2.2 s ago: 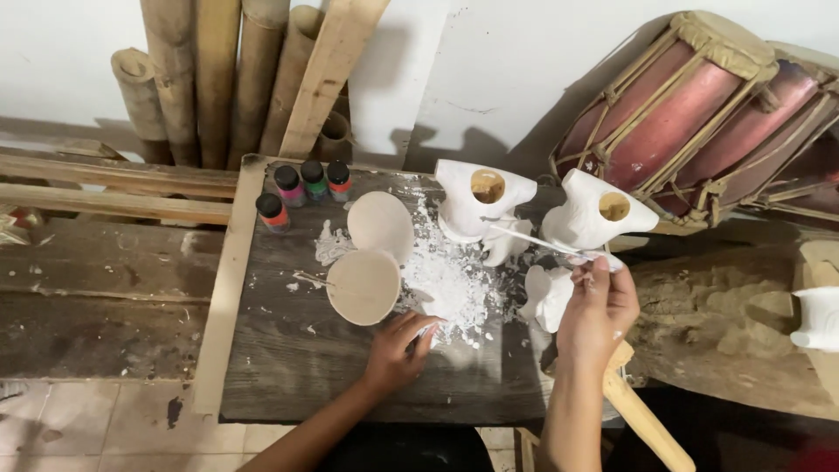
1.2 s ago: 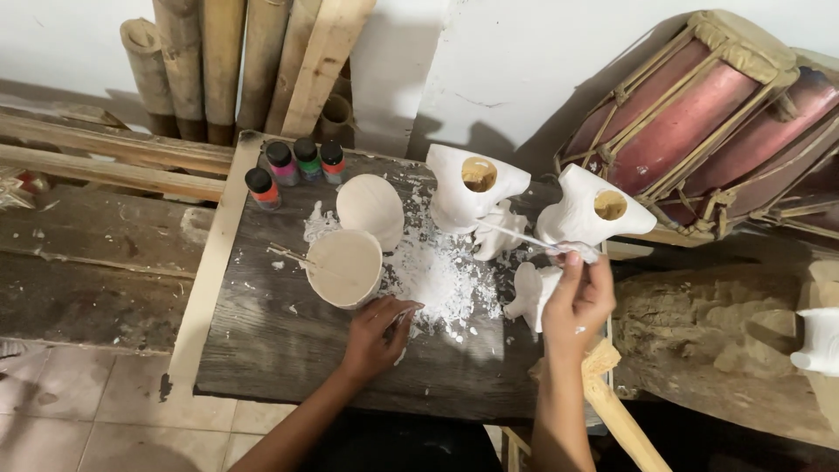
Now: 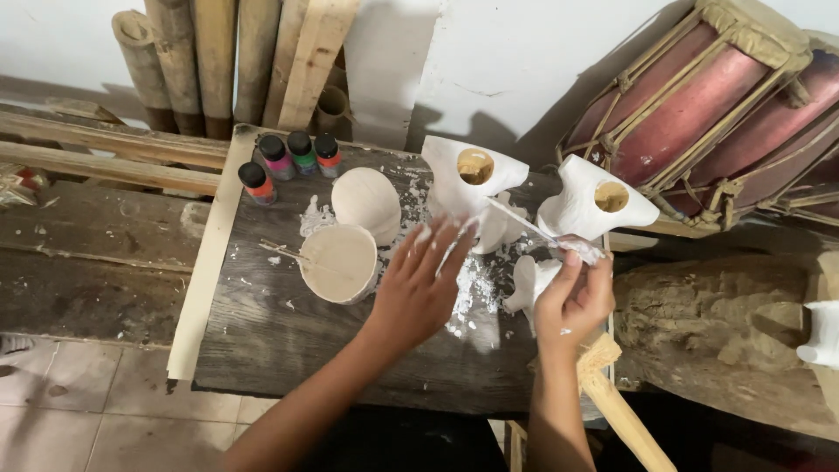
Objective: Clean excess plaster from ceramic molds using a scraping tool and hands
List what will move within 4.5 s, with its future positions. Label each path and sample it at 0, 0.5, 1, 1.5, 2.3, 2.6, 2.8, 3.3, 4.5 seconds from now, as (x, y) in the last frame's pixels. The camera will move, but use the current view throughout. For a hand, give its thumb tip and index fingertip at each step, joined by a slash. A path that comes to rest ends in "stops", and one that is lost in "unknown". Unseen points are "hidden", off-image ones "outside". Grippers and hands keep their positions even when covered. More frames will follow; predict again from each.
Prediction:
thin paintbrush coated in white: (543, 233) (527, 260) (540, 237) (522, 262) (505, 282) (379, 251) (347, 267) (398, 265) (509, 157)
left hand: (441, 271)/(472, 229) (422, 229)/(470, 175) (429, 222)/(474, 175) (428, 222)/(473, 179) (405, 219)/(430, 168) (340, 213)/(378, 170) (324, 207)/(366, 171) (326, 184)/(366, 155) (314, 186)/(346, 156)
right hand: (581, 260)/(566, 253) (542, 275)/(535, 280) (571, 261)/(561, 262) (541, 278)/(533, 271) (521, 292)/(514, 287) (362, 274)/(358, 267) (340, 278)/(337, 277) (432, 259)/(414, 266) (559, 155)/(545, 168)

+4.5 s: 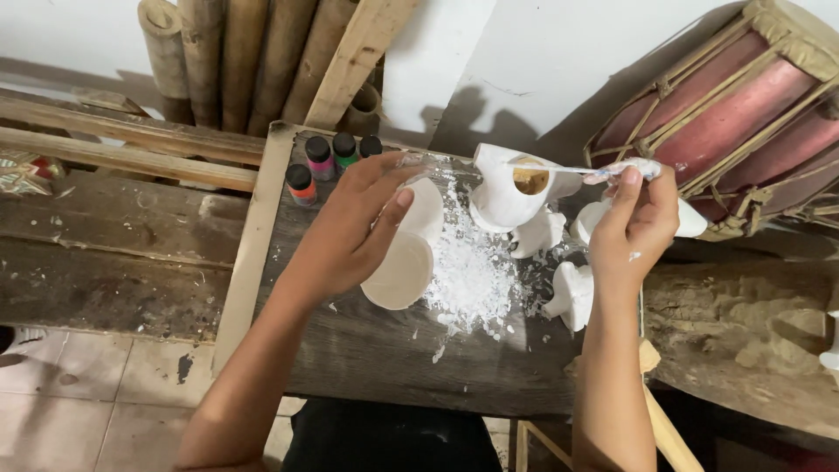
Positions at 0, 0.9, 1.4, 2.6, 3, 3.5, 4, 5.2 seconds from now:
thin paintbrush coated in white: (582, 170) (574, 187) (560, 163) (555, 190) (558, 209) (575, 201) (557, 223) (475, 282)
left hand: (404, 201)/(427, 168) (471, 197)/(461, 164) (509, 118)/(464, 141) (487, 120)/(462, 157) (482, 120)/(460, 155) (479, 119)/(457, 152) (482, 121)/(456, 150) (492, 207)/(501, 175)
right hand: (639, 172)/(618, 183) (627, 189)/(618, 205) (621, 169)/(610, 179) (582, 192)/(572, 201) (593, 218)/(584, 224) (607, 209)/(595, 222) (594, 249)/(583, 251) (491, 291)/(478, 279)

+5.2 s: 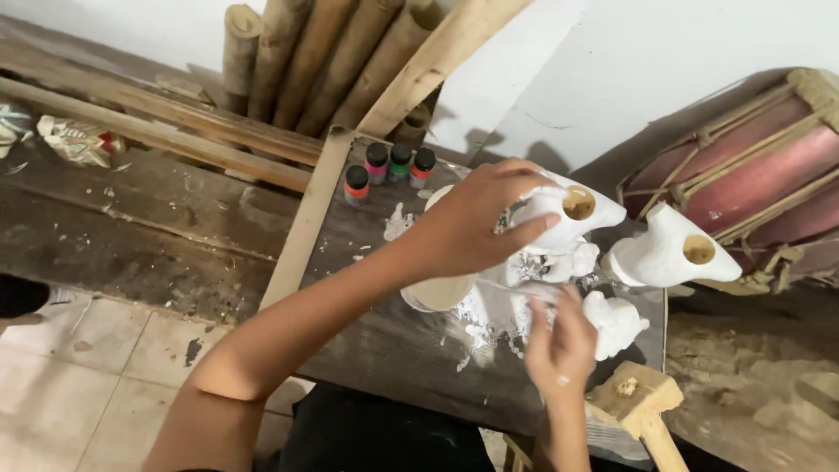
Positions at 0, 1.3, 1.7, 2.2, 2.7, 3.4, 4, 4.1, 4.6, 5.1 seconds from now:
thin paintbrush coated in white: (518, 291) (548, 279) (648, 270) (625, 279) (633, 282) (651, 267) (657, 264) (648, 270) (663, 266) (680, 258)
left hand: (556, 219)/(562, 193) (501, 244)/(489, 241) (509, 251)/(512, 244) (541, 254)/(551, 234) (570, 244)/(572, 211) (572, 243)/(572, 214) (568, 246)/(568, 215) (568, 245)/(568, 216) (565, 247)/(566, 217) (548, 248)/(562, 218)
right hand: (533, 301)/(521, 289) (604, 293)/(589, 285) (706, 301)/(697, 296) (673, 310)/(660, 303) (669, 310)/(657, 306) (692, 296)/(673, 298) (700, 291)/(682, 290) (687, 292)/(668, 293) (707, 296)/(688, 295) (723, 280)/(698, 284)

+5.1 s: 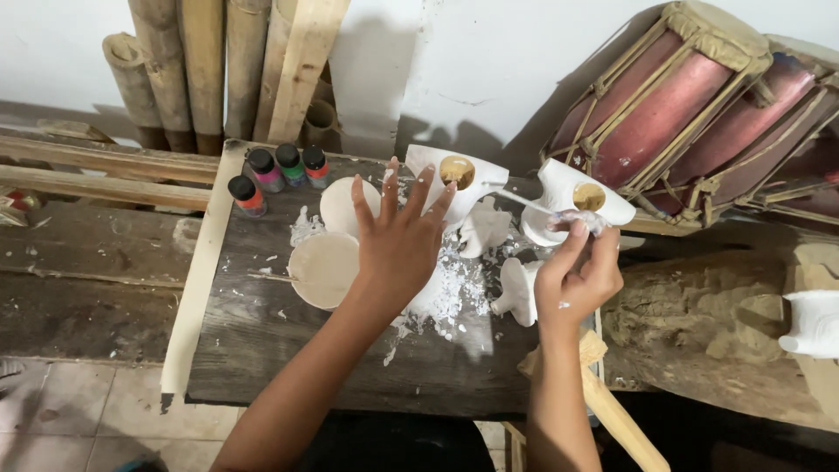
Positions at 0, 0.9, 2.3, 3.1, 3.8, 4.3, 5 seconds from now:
thin paintbrush coated in white: (548, 211) (548, 195) (497, 251) (513, 239) (506, 250) (510, 227) (501, 251)
left hand: (438, 226)/(446, 193) (431, 225)/(444, 192) (421, 234)/(444, 193) stops
right hand: (588, 226)/(569, 234) (595, 218)/(575, 223) (504, 252)/(499, 258) (539, 261)/(531, 271) (523, 262)/(513, 258) (533, 242)/(523, 236) (514, 260)/(509, 262)

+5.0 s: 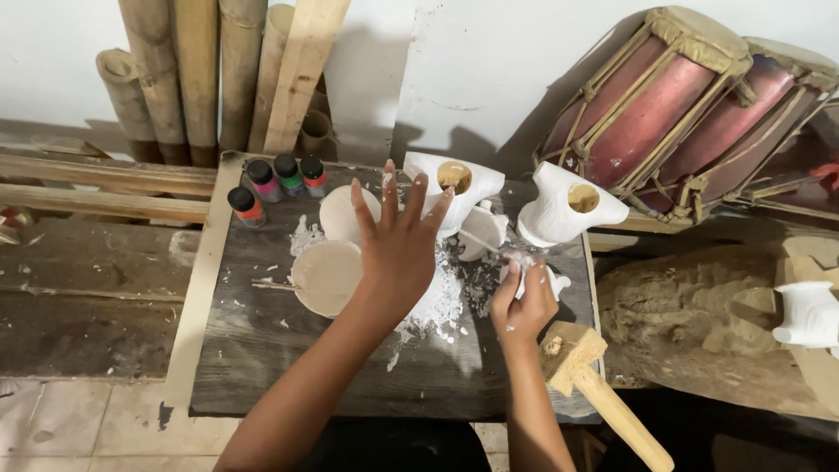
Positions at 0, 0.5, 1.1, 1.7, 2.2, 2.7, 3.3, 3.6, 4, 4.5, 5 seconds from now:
thin paintbrush coated in white: (501, 253) (506, 249) (539, 236) (546, 262) (497, 300) (482, 304) (459, 293) (382, 290) (353, 250) (358, 277) (393, 270)
left hand: (418, 243)/(444, 202) (418, 240)/(444, 198) (420, 244)/(442, 207) (430, 234)/(453, 194) (452, 257)/(459, 240) (399, 298)/(401, 291) (337, 255)/(316, 229) (294, 242)/(289, 225) (298, 244)/(290, 240) (304, 254)/(292, 246) (298, 255)/(295, 253)
right hand: (514, 261)/(509, 264) (527, 257)/(522, 264) (572, 249)/(560, 256) (580, 284)/(572, 301) (520, 311)/(508, 309) (507, 318)/(496, 312) (502, 318)/(495, 317) (420, 300)/(422, 308) (340, 266)/(349, 269) (342, 288)/(340, 294) (439, 266)/(424, 268)

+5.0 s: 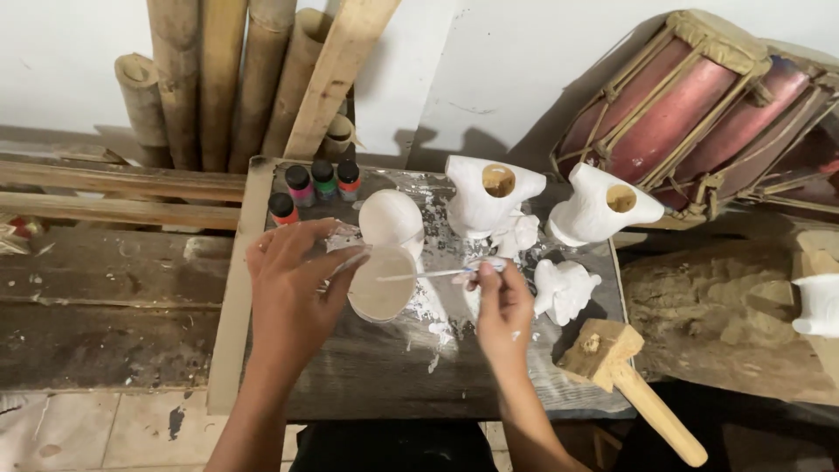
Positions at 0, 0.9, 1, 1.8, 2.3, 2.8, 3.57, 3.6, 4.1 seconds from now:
thin paintbrush coated in white: (442, 273) (544, 219) (541, 224) (524, 262) (533, 231) (505, 250) (490, 254) (490, 253) (505, 239)
left hand: (360, 260)/(358, 258) (355, 256)/(347, 252) (356, 255)/(347, 252) (357, 258)/(350, 253) (350, 260)/(345, 253) (346, 259)/(342, 252) stops
right hand: (488, 268)/(473, 270) (594, 228)/(581, 227) (587, 235)/(575, 234) (550, 285)/(540, 284) (569, 259)/(559, 258) (529, 269)/(522, 275) (512, 268)/(504, 270) (511, 267)/(501, 270) (521, 250)/(508, 252)

